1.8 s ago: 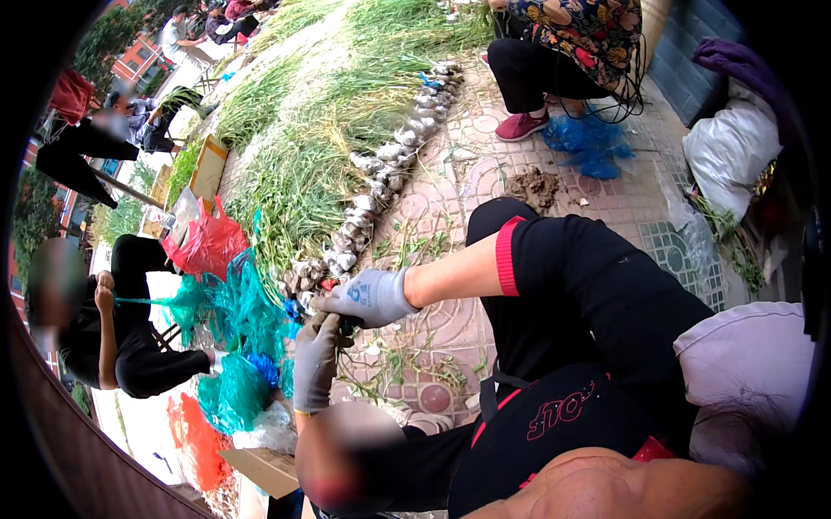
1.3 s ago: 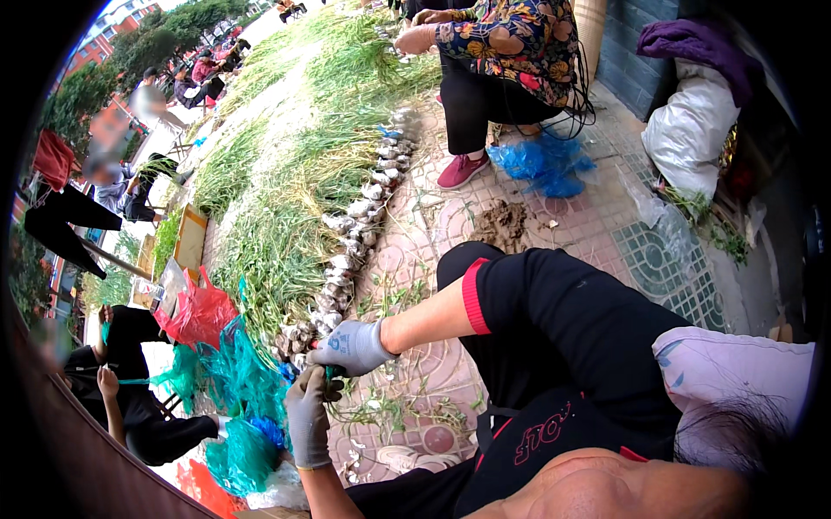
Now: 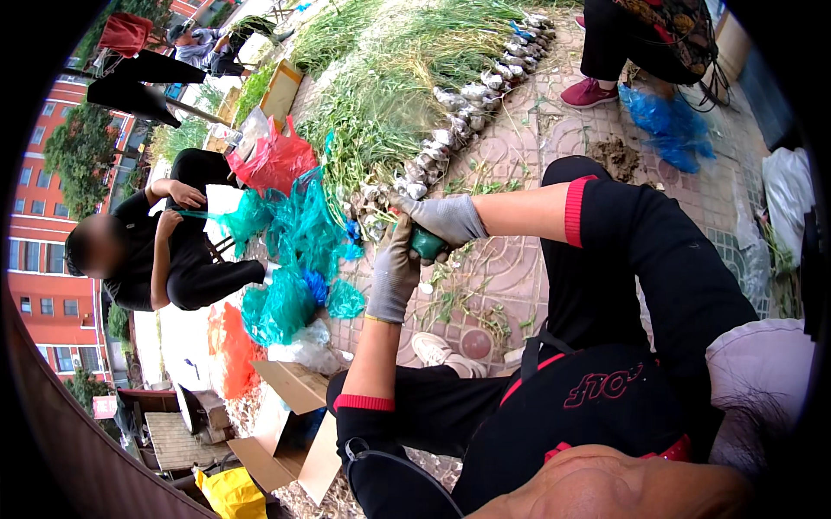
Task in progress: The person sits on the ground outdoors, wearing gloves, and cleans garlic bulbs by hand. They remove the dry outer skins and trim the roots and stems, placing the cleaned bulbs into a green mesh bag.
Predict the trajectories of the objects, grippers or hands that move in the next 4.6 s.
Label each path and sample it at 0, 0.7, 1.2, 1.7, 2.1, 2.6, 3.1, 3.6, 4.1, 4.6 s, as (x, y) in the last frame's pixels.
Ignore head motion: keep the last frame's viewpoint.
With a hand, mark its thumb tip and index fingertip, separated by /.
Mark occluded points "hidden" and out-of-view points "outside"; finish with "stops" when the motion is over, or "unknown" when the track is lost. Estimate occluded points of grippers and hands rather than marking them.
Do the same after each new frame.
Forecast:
plant bundle with base wrapped in green plastic: (426, 241) (402, 226) (383, 214) (379, 216) (376, 217) (372, 218) (373, 214) (389, 182) (374, 180) hidden
left hand: (398, 216)/(412, 212) (370, 198)/(389, 194) (338, 192)/(359, 190) (357, 163)/(367, 164) (347, 202)/(348, 208) (355, 219)/(348, 215) (343, 189)/(363, 184) (362, 166)/(373, 157) (357, 168)/(366, 160) (366, 169)/(377, 159)
right hand: (388, 196)/(401, 246) (389, 205)/(400, 235) (403, 185)/(411, 209) (391, 156)/(378, 167) (365, 195)/(357, 203) (364, 225)/(345, 212) (361, 187)/(364, 206) (391, 158)/(384, 172) (366, 178)/(368, 142) (364, 178)/(367, 161)

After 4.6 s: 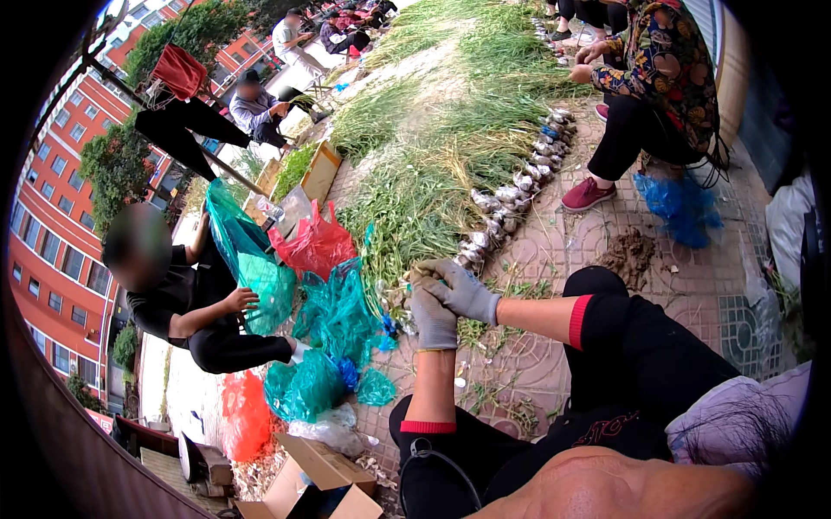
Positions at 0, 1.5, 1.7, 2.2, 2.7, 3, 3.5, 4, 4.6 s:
plant bundle with base wrapped in green plastic: hidden (455, 310) (456, 287) (456, 279) (455, 291) (444, 281) (433, 284) (423, 290) (418, 290)
left hand: (418, 271)/(429, 262) (454, 273)/(463, 282) (449, 265)/(462, 273) (446, 272)/(446, 265) (422, 265)/(432, 272) (411, 268)/(421, 260) (404, 268)/(422, 262) (398, 269)/(411, 266) (392, 276)/(406, 267)
right hand: (423, 283)/(423, 266) (439, 264)/(427, 280) (448, 244)/(435, 254) (443, 247)/(439, 262) (427, 275)/(432, 287) (433, 261)/(431, 284) (432, 259)/(425, 279) (433, 299)/(445, 295) (428, 294)/(441, 308)

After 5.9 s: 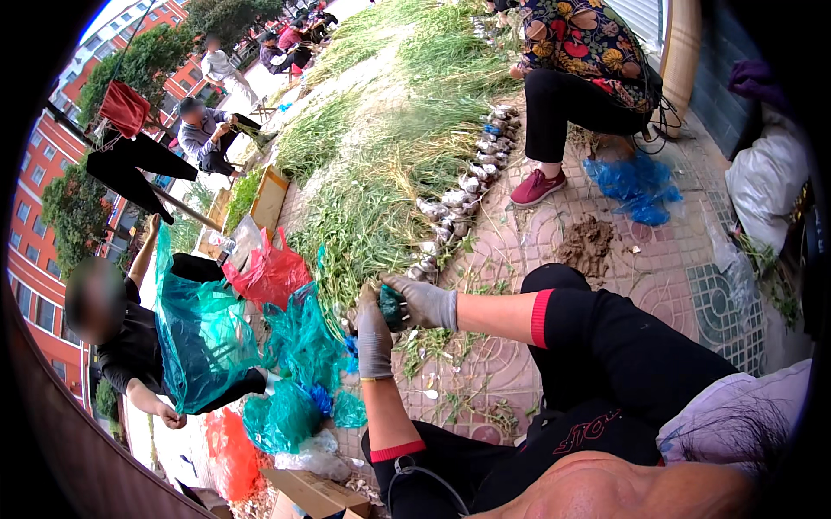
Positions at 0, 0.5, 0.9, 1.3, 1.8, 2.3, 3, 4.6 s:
plant bundle with base wrapped in green plastic: (391, 305) (400, 307) (402, 305) (401, 298) (371, 302) (379, 304) (377, 304) (362, 312)
left hand: (363, 286)/(391, 289) (363, 288)/(385, 292) (363, 283)/(376, 286) (374, 278)/(396, 280) (338, 292)/(360, 276) (357, 286)/(377, 282) (351, 286)/(370, 282) (340, 300)/(354, 293)
right hand: (381, 281)/(375, 292) (377, 286)/(381, 301) (381, 273)/(379, 300) (394, 264)/(386, 285) (384, 289)/(391, 310) (380, 298)/(401, 324) (384, 317)/(406, 324) (369, 325)/(388, 330)

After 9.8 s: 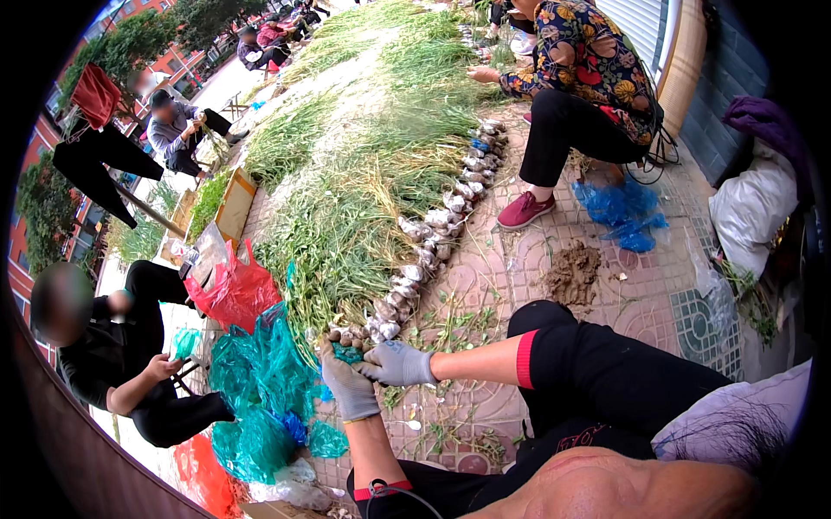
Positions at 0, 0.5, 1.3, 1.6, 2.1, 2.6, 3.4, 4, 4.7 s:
plant bundle with base wrapped in green plastic: (348, 353) (335, 351) (393, 367) (382, 364) (379, 356) (370, 339) (375, 334) (345, 353) (418, 371)
left hand: (321, 337)/(335, 337) (306, 330)/(319, 323) (389, 330)/(402, 339) (370, 328)/(385, 337) (364, 327)/(379, 329) (346, 333)/(358, 325) (355, 319)/(362, 315) (306, 349)/(333, 324) (413, 337)/(427, 344)
right hand: (356, 369)/(375, 372) (352, 354)/(367, 369) (378, 259)/(364, 264) (357, 310)/(348, 328) (360, 302)/(350, 315) (360, 306)/(347, 323) (368, 295)/(354, 323) (362, 357)/(349, 320) (374, 289)/(366, 311)

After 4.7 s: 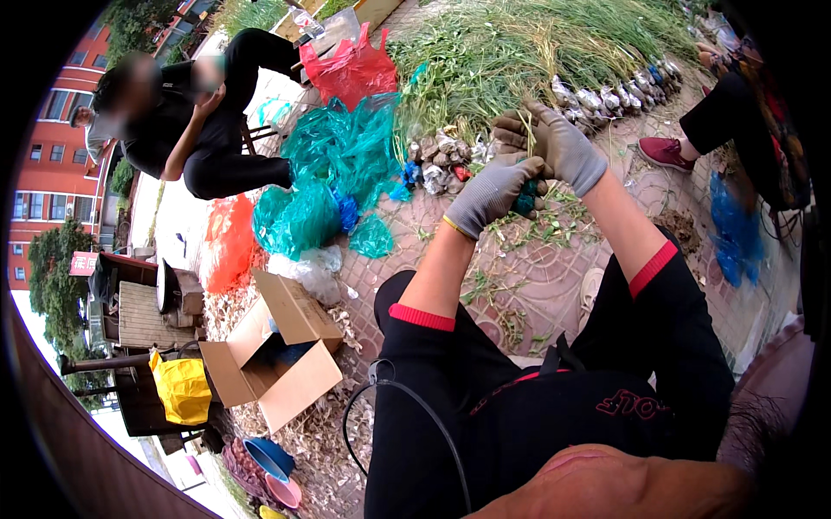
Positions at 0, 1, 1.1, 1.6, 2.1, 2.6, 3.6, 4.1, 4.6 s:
plant bundle with base wrapped in green plastic: (525, 197) (478, 203) (470, 198) (354, 34) (424, 143) (435, 142) (436, 143) (436, 143) hidden
left hand: (542, 160)/(549, 176) (480, 166)/(491, 173) (472, 165)/(484, 173) (333, 7)/(346, 5) (435, 142)/(425, 136) (446, 149)/(430, 142) (485, 204)/(480, 195) (429, 158)/(424, 142) (451, 179)/(442, 158)
right hand: (525, 100)/(506, 115) (561, 90)/(542, 100) (561, 86)/(540, 93) (548, 97)/(533, 106) (569, 104)/(550, 108) (567, 104)/(545, 110) (574, 88)/(556, 95) (627, 93)/(595, 95) (608, 118)/(553, 128)

